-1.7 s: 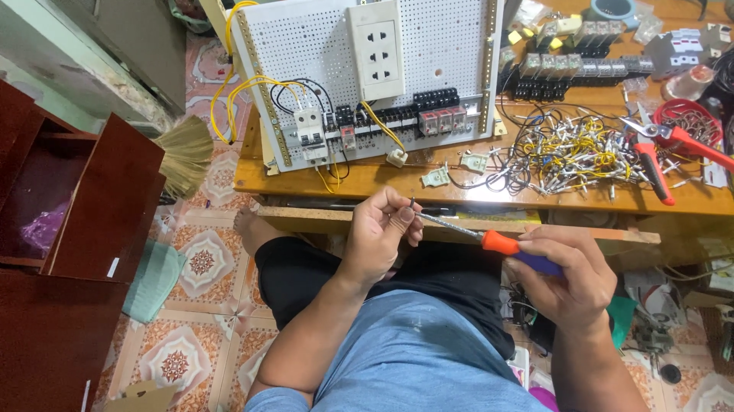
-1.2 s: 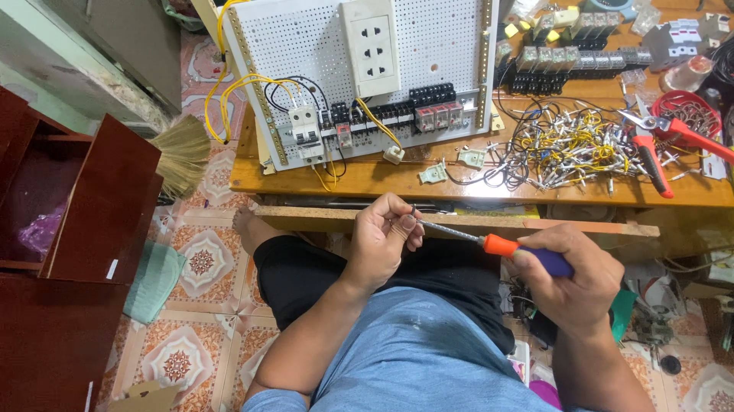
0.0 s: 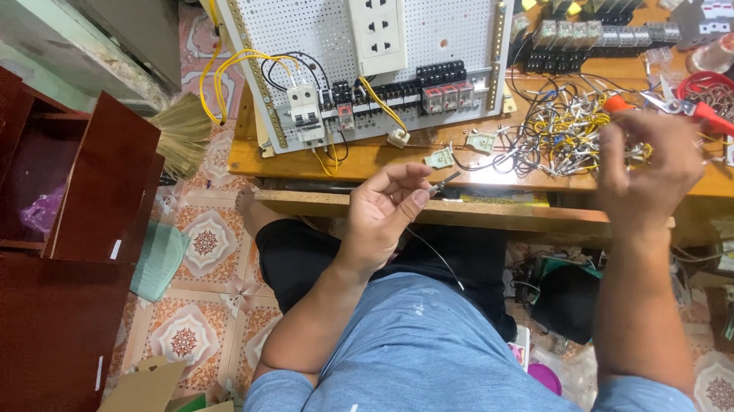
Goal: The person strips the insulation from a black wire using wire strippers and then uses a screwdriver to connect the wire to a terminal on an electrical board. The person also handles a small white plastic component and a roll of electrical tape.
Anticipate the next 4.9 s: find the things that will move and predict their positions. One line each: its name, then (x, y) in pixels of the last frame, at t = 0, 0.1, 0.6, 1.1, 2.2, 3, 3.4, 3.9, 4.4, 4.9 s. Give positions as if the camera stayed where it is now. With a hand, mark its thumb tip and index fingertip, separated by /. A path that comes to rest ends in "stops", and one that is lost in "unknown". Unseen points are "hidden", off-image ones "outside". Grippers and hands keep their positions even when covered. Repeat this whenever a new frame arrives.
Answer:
black wire with ferruled ends: (415, 235) (423, 236) (434, 235) (433, 223) (422, 207) (532, 209) (434, 210) (427, 217) (390, 189) (383, 173)
thin black wire: hidden hidden hidden hidden hidden hidden hidden hidden (551, 110) (573, 84)
left hand: (428, 194)/(428, 170) (435, 196)/(435, 174) (443, 200)/(440, 185) (445, 198)/(446, 201) (358, 177)/(362, 177) (394, 212)/(394, 213) (435, 253)/(440, 240) (410, 208)/(412, 200) (398, 192)/(397, 182) (389, 197)/(398, 188)
right hand: (616, 124)/(613, 119) (552, 161)/(551, 155) (469, 188)/(466, 187) (488, 180)/(482, 180) (491, 214)/(494, 206) (573, 239)/(577, 221) (467, 277)/(468, 274) (445, 228)/(446, 224) (539, 134)/(547, 122) (592, 43)/(590, 41)

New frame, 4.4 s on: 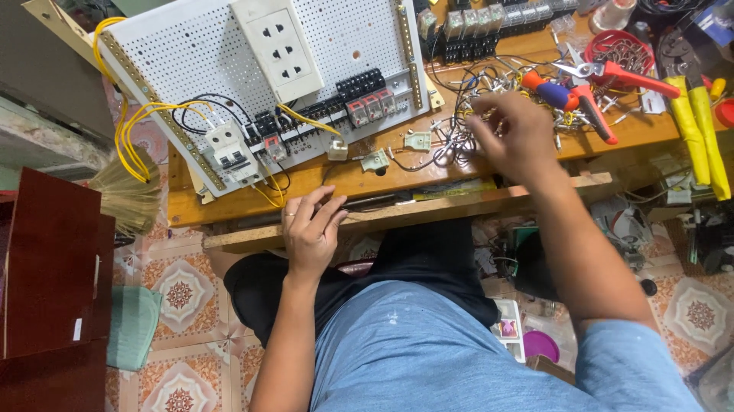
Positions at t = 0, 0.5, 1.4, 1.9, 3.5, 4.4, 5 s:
black wire with ferruled ends: (338, 206) (328, 192) (342, 201) (333, 213) (325, 205) outside outside
thin black wire: (473, 97) (487, 68) (526, 121) (520, 134) (508, 167) (512, 171) (525, 181)
left hand: (346, 207)/(344, 198) (339, 214)/(346, 204) (346, 223)/(347, 208) (338, 207)/(341, 201) (343, 189)/(340, 183) outside outside
right hand: (468, 121)/(472, 109) (494, 27)/(492, 25) (535, 123)/(528, 123) (530, 127)/(529, 132) (518, 159)/(517, 160) (524, 169)/(520, 167) (539, 178)/(534, 176)

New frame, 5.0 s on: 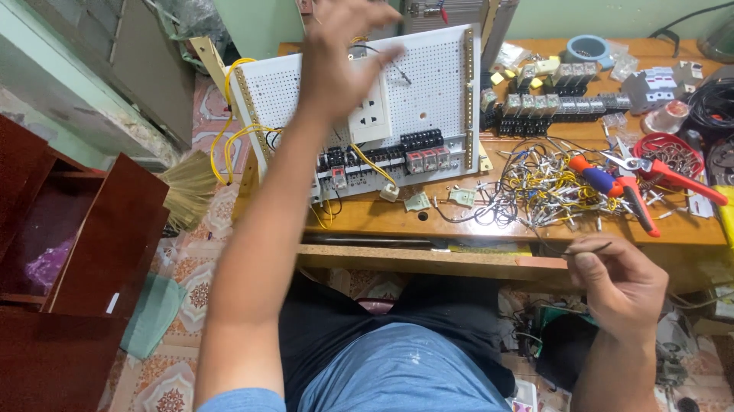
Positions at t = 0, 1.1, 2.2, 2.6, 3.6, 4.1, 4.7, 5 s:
thin black wire: (565, 254) (507, 287) (488, 317) (499, 324) (458, 335) (446, 341) (448, 348) (445, 347)
left hand: (409, 52)/(399, 28) (502, 301)/(509, 275) (470, 283)/(459, 279) (485, 295)/(473, 293) (451, 311)/(453, 310) (436, 316)/(438, 315) (443, 322)/(445, 321) (442, 323)/(442, 320)
right hand: (579, 255)/(574, 252) (517, 302)/(512, 284) (582, 383)/(578, 376) (509, 358)/(506, 357) (532, 364)/(524, 360) (538, 366)/(535, 366) (528, 375)/(522, 375) (519, 392)/(515, 395)

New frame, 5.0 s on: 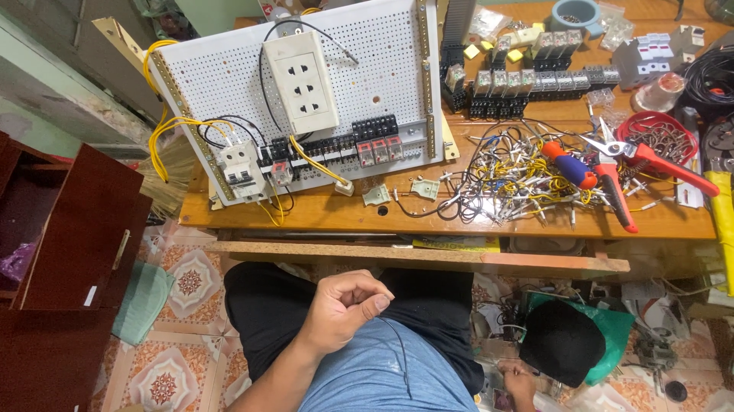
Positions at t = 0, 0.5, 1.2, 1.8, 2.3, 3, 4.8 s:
red-handled wire cutters: (620, 158) (620, 158) (620, 158) (620, 158) (620, 158) (620, 158) (720, 195)
thin black wire: (391, 325) (376, 297) (340, 326) (347, 337) (350, 322) (367, 330) (364, 335)
small white plastic sleeve: hidden (500, 306) (381, 292) (383, 299) (376, 306) (357, 291) hidden
left hand: (388, 300)/(391, 298) (356, 271)/(367, 261) (364, 303)/(368, 291) (369, 304)/(374, 294) (375, 308)/(373, 298) (350, 293)/(358, 291) (356, 286)/(379, 286)
right hand: (502, 364)/(498, 367) (503, 311)/(500, 308) (387, 297)/(386, 287) (390, 304)/(391, 294) (376, 311)/(384, 297) (585, 177)/(600, 172) (712, 210)/(733, 239)

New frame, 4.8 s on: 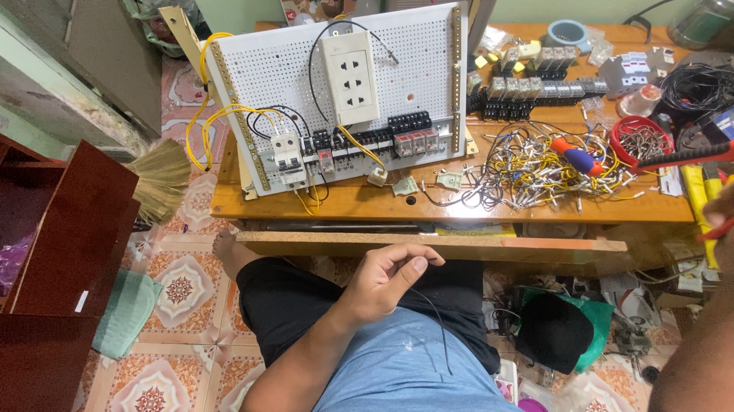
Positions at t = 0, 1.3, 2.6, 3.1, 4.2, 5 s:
red-handled wire cutters: (705, 183) (448, 246) (447, 261) (446, 277) (387, 244) (237, 222)
thin black wire: (430, 303) (421, 237) (410, 273) (411, 282) (357, 266) (169, 274)
left hand: (421, 259)/(439, 260) (411, 231)/(416, 229) (420, 252)/(422, 258) (425, 257)/(425, 268) (325, 225)/(341, 218) (60, 284)/(73, 277)
right hand: (700, 195)/(720, 218) (448, 272)/(437, 212) (436, 284)/(429, 236) (437, 302)/(432, 249) (400, 250)/(376, 202) (225, 200)/(236, 186)

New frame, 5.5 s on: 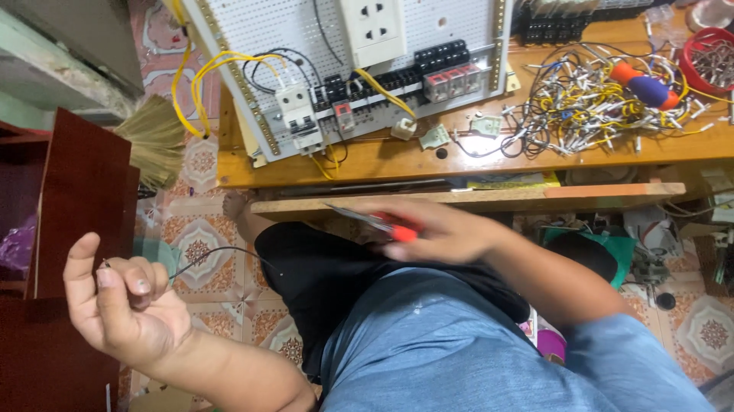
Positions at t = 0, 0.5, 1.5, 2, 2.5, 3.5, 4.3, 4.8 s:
red-handled wire cutters: (388, 225) outside (715, 82) stops
thin black wire: (227, 248) (300, 247) (307, 226) (272, 228) (264, 233) (290, 215) (478, 212) (501, 243)
left hand: (109, 269)/(95, 239) (216, 236)/(219, 235) (250, 203)/(254, 198) (197, 215)/(206, 213) (205, 221)/(213, 217) (226, 204)/(233, 201) (473, 153)/(479, 141) (511, 181)/(517, 164)
right hand: (393, 251)/(358, 208) (701, 127)/outside outside outside outside outside (553, 111)/(558, 112) (534, 167)/(538, 162)

